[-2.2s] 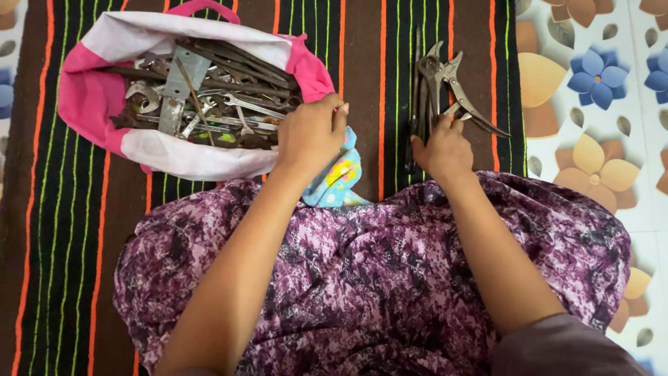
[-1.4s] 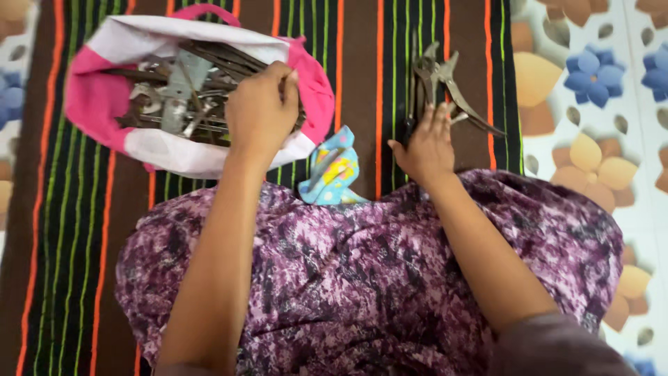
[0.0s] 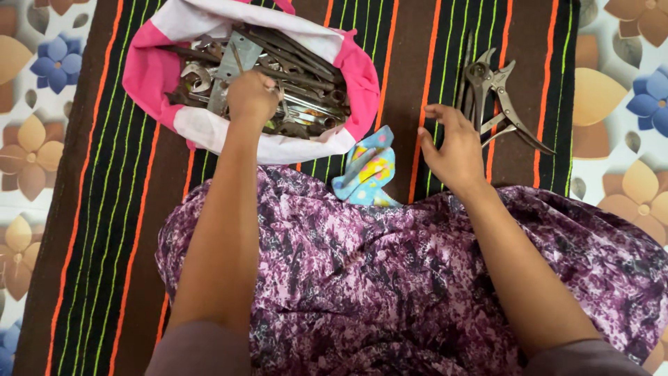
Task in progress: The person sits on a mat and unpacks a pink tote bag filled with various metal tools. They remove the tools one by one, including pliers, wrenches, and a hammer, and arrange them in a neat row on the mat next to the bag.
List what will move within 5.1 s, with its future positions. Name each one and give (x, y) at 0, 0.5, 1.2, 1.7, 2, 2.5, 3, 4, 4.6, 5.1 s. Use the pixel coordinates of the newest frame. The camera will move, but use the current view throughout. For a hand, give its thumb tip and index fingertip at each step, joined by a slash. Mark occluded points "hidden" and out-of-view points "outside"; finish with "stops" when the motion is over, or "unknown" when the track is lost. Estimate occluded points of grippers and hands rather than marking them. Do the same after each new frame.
silver open-ended wrench: (305, 103) (305, 60) (382, 118) (423, 103) (412, 83) (405, 82) (408, 79) (406, 77) (400, 75) (400, 75)
left hand: (281, 94)/(270, 89) (309, 64)/(312, 51) (372, 76)/(373, 61) (372, 93)/(365, 72) (366, 106)/(359, 92) (367, 142)/(376, 121) (378, 140)/(383, 121) (382, 97)/(383, 79) (277, 101)/(259, 77) (261, 91)/(227, 78)
right hand: (421, 130)/(429, 109) (426, 127)/(433, 104) (388, 160)/(380, 160) (422, 131)/(410, 136) (411, 106)/(403, 123) (402, 132)/(417, 117) (396, 130)/(407, 109) (393, 126)/(410, 103) (418, 160)/(414, 152) (409, 157)/(405, 150)

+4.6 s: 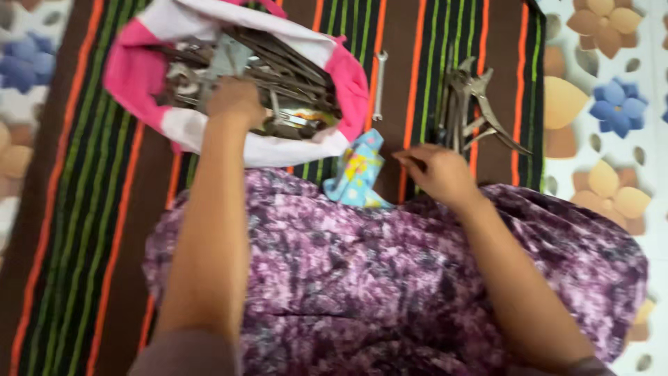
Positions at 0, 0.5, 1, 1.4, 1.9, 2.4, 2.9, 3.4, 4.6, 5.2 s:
black-handled groove-joint pliers: hidden hidden hidden hidden (274, 90) (272, 32) (347, 46) (391, 92) (489, 100) (488, 93)
left hand: (263, 110)/(244, 86) (246, 100)/(212, 88) (231, 81)/(182, 51) (295, 116)/(284, 106) (279, 94)/(273, 75) (211, 1)/outside (298, 9)/outside (353, 46)/(350, 53) (311, 62)/(323, 77) (269, 47)/(260, 61)
right hand: (403, 165)/(399, 157) (394, 162)/(390, 156) (396, 164)/(393, 159) (397, 165)/(394, 161) (397, 164)/(394, 159) (403, 154)/(409, 123) (408, 152)/(411, 105) (455, 143)/(385, 149) (467, 145)/(501, 138) (448, 132)/(465, 110)

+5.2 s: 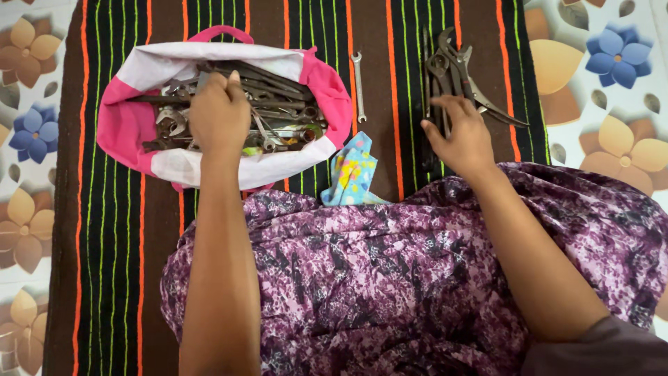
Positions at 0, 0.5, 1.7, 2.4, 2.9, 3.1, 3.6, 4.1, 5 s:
long silver ring wrench: hidden hidden hidden (249, 85) (139, 46) (219, 73) (338, 100) (450, 82) (429, 77)
left hand: (235, 76)/(230, 91) (273, 126)/(277, 124) (288, 135)/(288, 135) (237, 94)/(244, 81) (96, 47)/(45, 34) (146, 51)/(155, 55) (285, 61)/(290, 62) (303, 72)/(295, 64) (316, 96)/(301, 80)
right hand: (427, 125)/(442, 100) (404, 140)/(401, 132) (398, 147)/(395, 142) (400, 144)/(397, 137) (396, 141)/(395, 135) (404, 125)/(397, 118) (383, 153)/(381, 155) (437, 108)/(438, 109) (432, 117)/(425, 111)

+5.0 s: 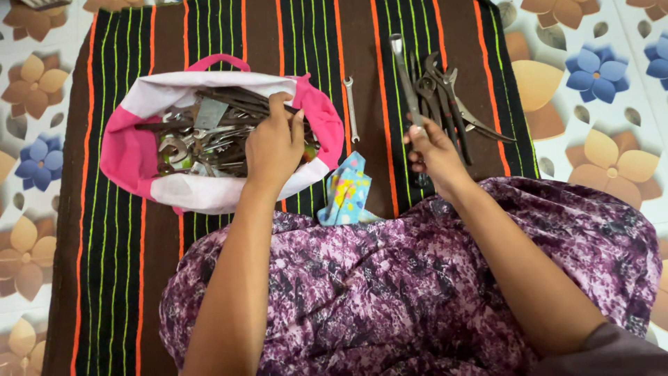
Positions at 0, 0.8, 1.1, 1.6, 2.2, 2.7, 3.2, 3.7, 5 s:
long silver ring wrench: (408, 94) (387, 113) (386, 113) (378, 114) (379, 113) (379, 112) (376, 117) stops
small shiny open-ended wrench: hidden hidden hidden hidden hidden hidden (347, 137) (379, 149) hidden
left hand: (302, 114)/(287, 99) (288, 108)/(279, 96) (187, 112)/(184, 114) (220, 143)/(201, 122) (214, 134)/(211, 115) (212, 127)/(211, 119) (342, 158)/(343, 148) (362, 168)/(359, 159) (363, 134)/(349, 126)
right hand: (414, 131)/(408, 125) (381, 164)/(400, 145) (396, 149)/(401, 136) (391, 143)/(395, 134) (390, 144)/(394, 134) (391, 143)/(394, 133) (360, 175)/(347, 166) (371, 163)/(362, 151) (378, 167)/(372, 159)

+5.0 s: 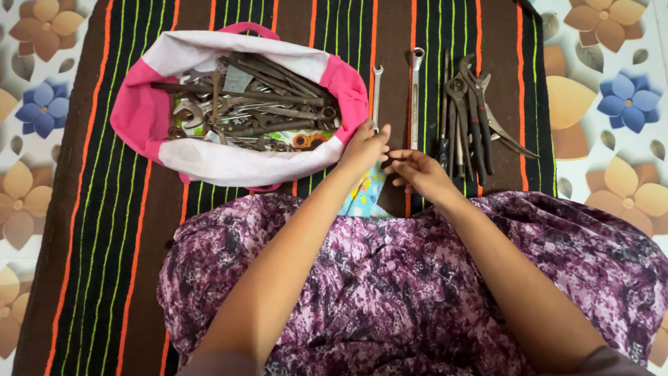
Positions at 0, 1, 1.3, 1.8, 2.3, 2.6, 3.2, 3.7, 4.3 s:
short steel open-ended wrench: hidden hidden hidden hidden hidden hidden hidden (354, 108) (404, 148)
left hand: (387, 130)/(373, 120) (267, 137)/(257, 107) (267, 123)/(264, 98) (266, 126)/(261, 99) (265, 120)/(259, 97) (264, 118)/(258, 99) (271, 121)/(268, 115) (343, 124)/(351, 128) (382, 159)/(383, 156)
right hand: (397, 165)/(392, 157) (392, 177)/(390, 170) (392, 178)/(389, 172) (390, 180)/(388, 172) (391, 179)/(389, 172) (391, 180)/(388, 172) (391, 180)/(390, 173) (385, 174)/(379, 170) (392, 145)/(385, 161)

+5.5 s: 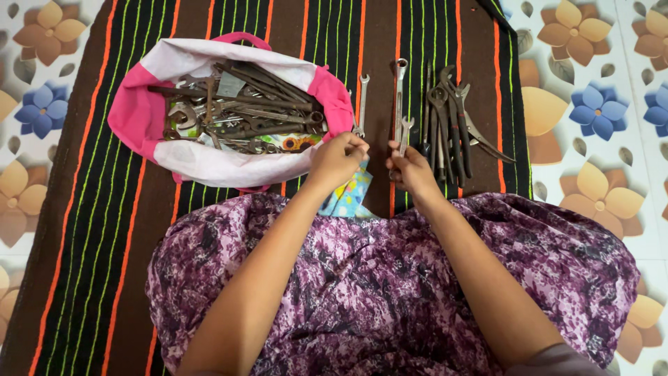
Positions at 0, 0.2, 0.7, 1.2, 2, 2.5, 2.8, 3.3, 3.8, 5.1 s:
short steel open-ended wrench: (404, 141) (400, 137) (388, 140) (381, 154) (353, 116) stops
long dark ring wrench: hidden hidden hidden hidden hidden hidden hidden hidden (279, 99) (322, 114)
left hand: (364, 150)/(363, 146) (358, 142)/(360, 141) (354, 137)/(358, 137) (346, 113)/(348, 114) (235, 87)/(231, 81) (215, 79)/(212, 76) (255, 90)/(256, 80) (274, 101)/(283, 92) (272, 107)/(280, 98) (302, 78)/(296, 69)
right hand: (394, 152)/(388, 142) (394, 156)/(392, 141) (387, 158)/(383, 149) (388, 163)/(381, 179) (383, 175)/(386, 178) (379, 167)/(377, 161) (367, 168)/(365, 160) (363, 169)/(359, 163) (367, 166)/(361, 161) (357, 178)/(351, 172)

